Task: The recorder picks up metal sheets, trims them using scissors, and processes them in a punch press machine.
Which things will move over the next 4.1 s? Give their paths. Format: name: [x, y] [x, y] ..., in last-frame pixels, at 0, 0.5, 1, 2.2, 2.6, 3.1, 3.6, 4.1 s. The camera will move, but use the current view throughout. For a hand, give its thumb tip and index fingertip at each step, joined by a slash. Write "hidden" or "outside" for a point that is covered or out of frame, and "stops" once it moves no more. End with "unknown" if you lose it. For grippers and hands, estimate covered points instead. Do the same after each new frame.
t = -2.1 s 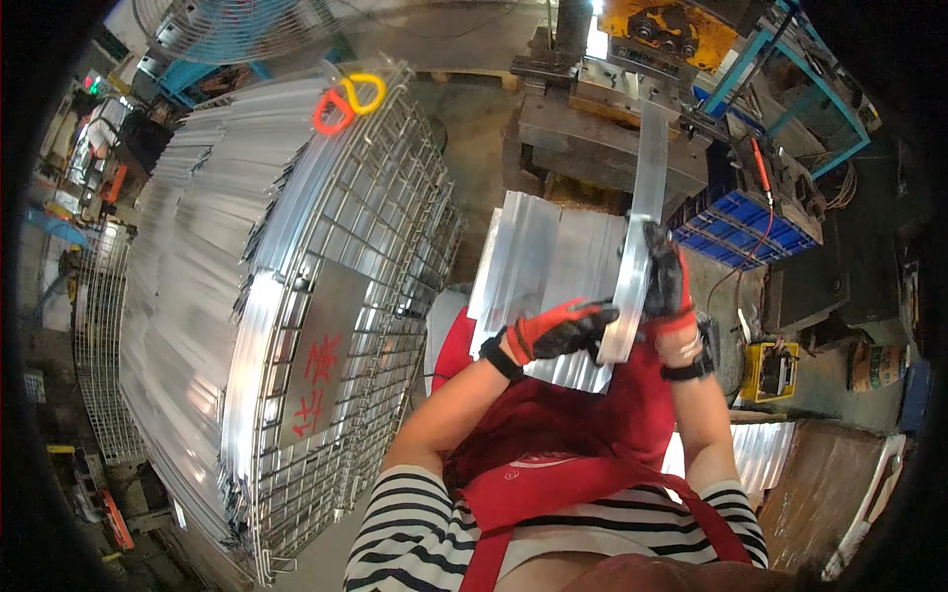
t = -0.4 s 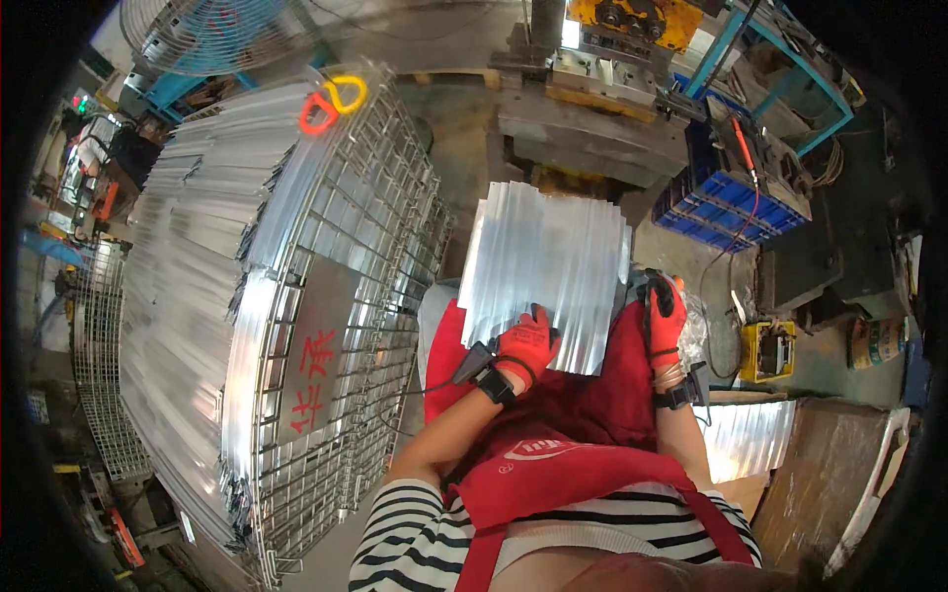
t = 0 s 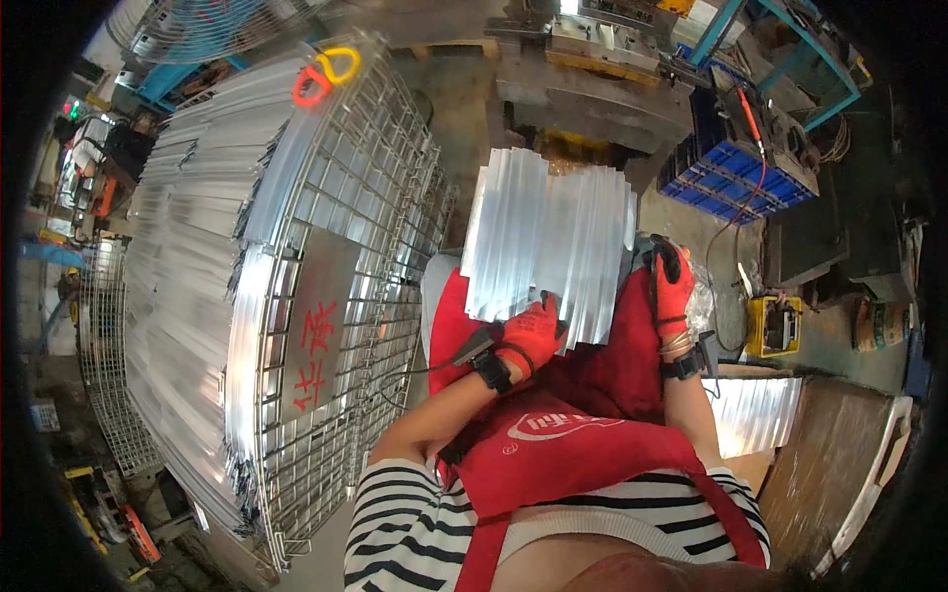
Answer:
flat metal strip: hidden hidden hidden hidden [614, 220] [621, 125] [607, 113] [606, 114]
left hand: [564, 334]/[548, 298] [556, 361]/[545, 303] [572, 365]/[565, 307] [549, 341]/[532, 297] [566, 289]/[605, 288] [591, 166]/[624, 191] [591, 154]/[613, 164] [596, 159]/[612, 171]
right hand: [660, 256]/[662, 244] [660, 257]/[662, 244] [659, 261]/[661, 248] [657, 259]/[661, 245] [631, 223]/[600, 202] [628, 117]/[622, 124] [606, 102]/[612, 120] [609, 102]/[609, 108]

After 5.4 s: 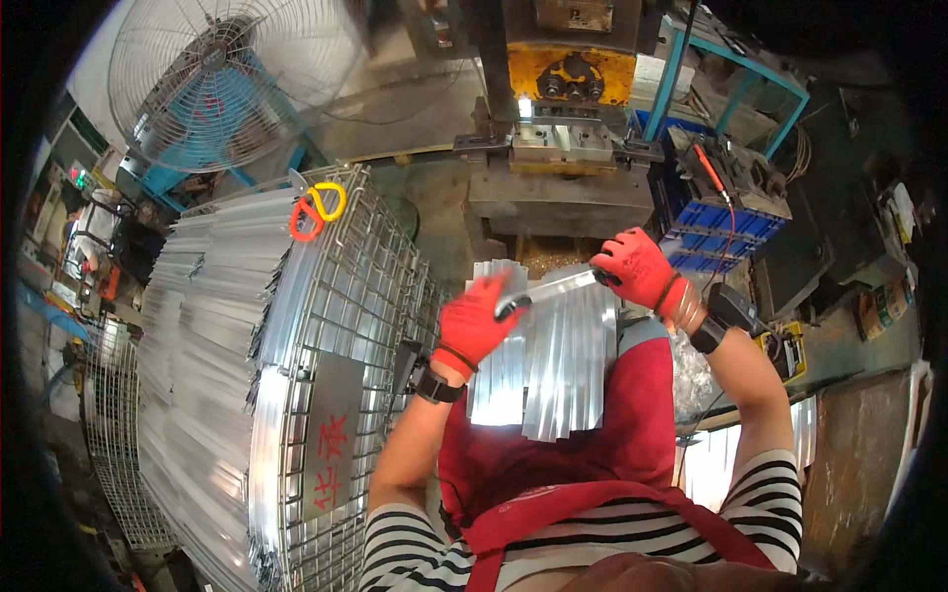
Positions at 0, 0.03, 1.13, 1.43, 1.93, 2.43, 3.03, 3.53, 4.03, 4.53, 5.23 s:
flat metal strip: [554, 286] [554, 280] [570, 211] [571, 213] [571, 218] [598, 298] hidden hidden hidden hidden hidden
left hand: [519, 319]/[510, 294] [514, 306]/[502, 277] [571, 262]/[586, 267] [569, 262]/[584, 267] [571, 263]/[586, 270] [574, 392]/[596, 369] [507, 379]/[497, 380] [554, 396]/[528, 380] [558, 398]/[534, 378] [552, 408]/[535, 386] [563, 330]/[571, 319]
right hand: [603, 278]/[591, 252] [605, 280]/[595, 256] [579, 205]/[576, 209] [582, 205]/[576, 204] [577, 209]/[575, 210] [613, 313]/[602, 305] [619, 349]/[618, 327] [641, 348]/[641, 333] [640, 350]/[639, 336] [641, 351]/[640, 335] [593, 254]/[597, 261]

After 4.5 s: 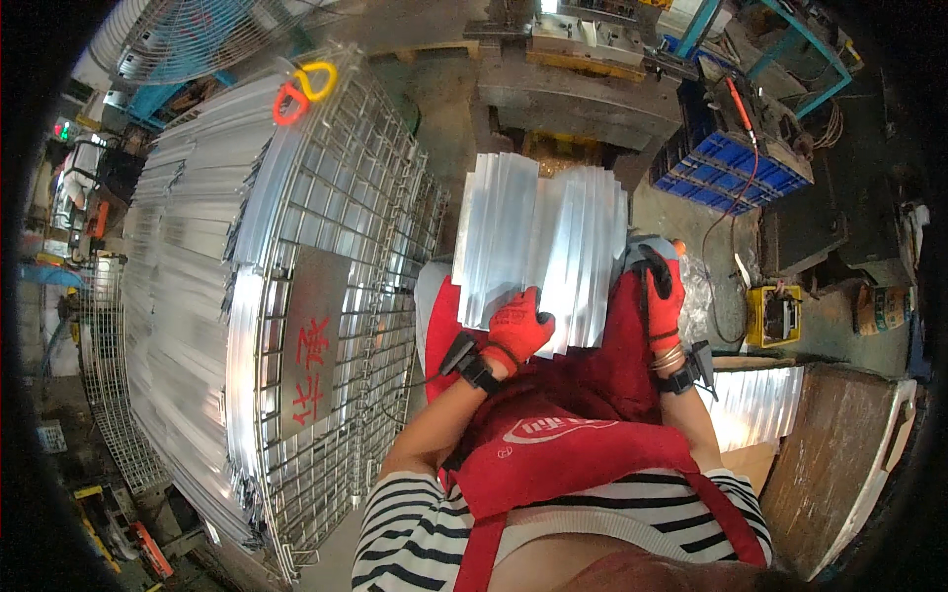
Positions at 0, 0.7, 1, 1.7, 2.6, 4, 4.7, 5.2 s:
flat metal strip: hidden [603, 182] [593, 125] [592, 117] [579, 133] [592, 116] [597, 117] [589, 237]
left hand: [551, 320]/[534, 294] [572, 235]/[581, 226] [590, 178]/[617, 205] [586, 156]/[603, 166] [561, 208]/[557, 207] [585, 168]/[599, 176] [594, 173]/[606, 180] [574, 307]/[587, 291]
right hand: [651, 272]/[652, 255] [612, 159]/[615, 168] [606, 105]/[609, 117] [602, 92]/[605, 106] [604, 117]/[618, 92] [594, 90]/[592, 91] [603, 94]/[596, 93] [602, 223]/[576, 216]

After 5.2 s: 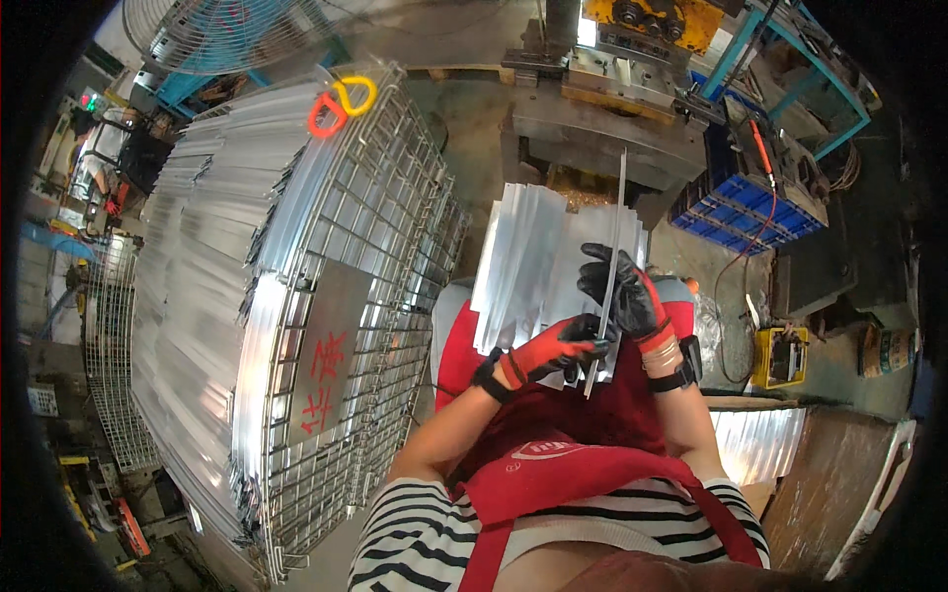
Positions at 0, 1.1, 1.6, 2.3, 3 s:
stack of metal strips: [518, 266] [510, 277] [511, 299] [529, 319] [534, 314]
left hand: [592, 342]/[605, 328] [522, 335]/[470, 295] [497, 337]/[487, 320] [517, 373]/[518, 342] [557, 368]/[520, 307]
right hand: [625, 263]/[600, 253] [529, 301]/[531, 284] [535, 292]/[533, 282] [578, 320]/[559, 312] [568, 293]/[550, 283]

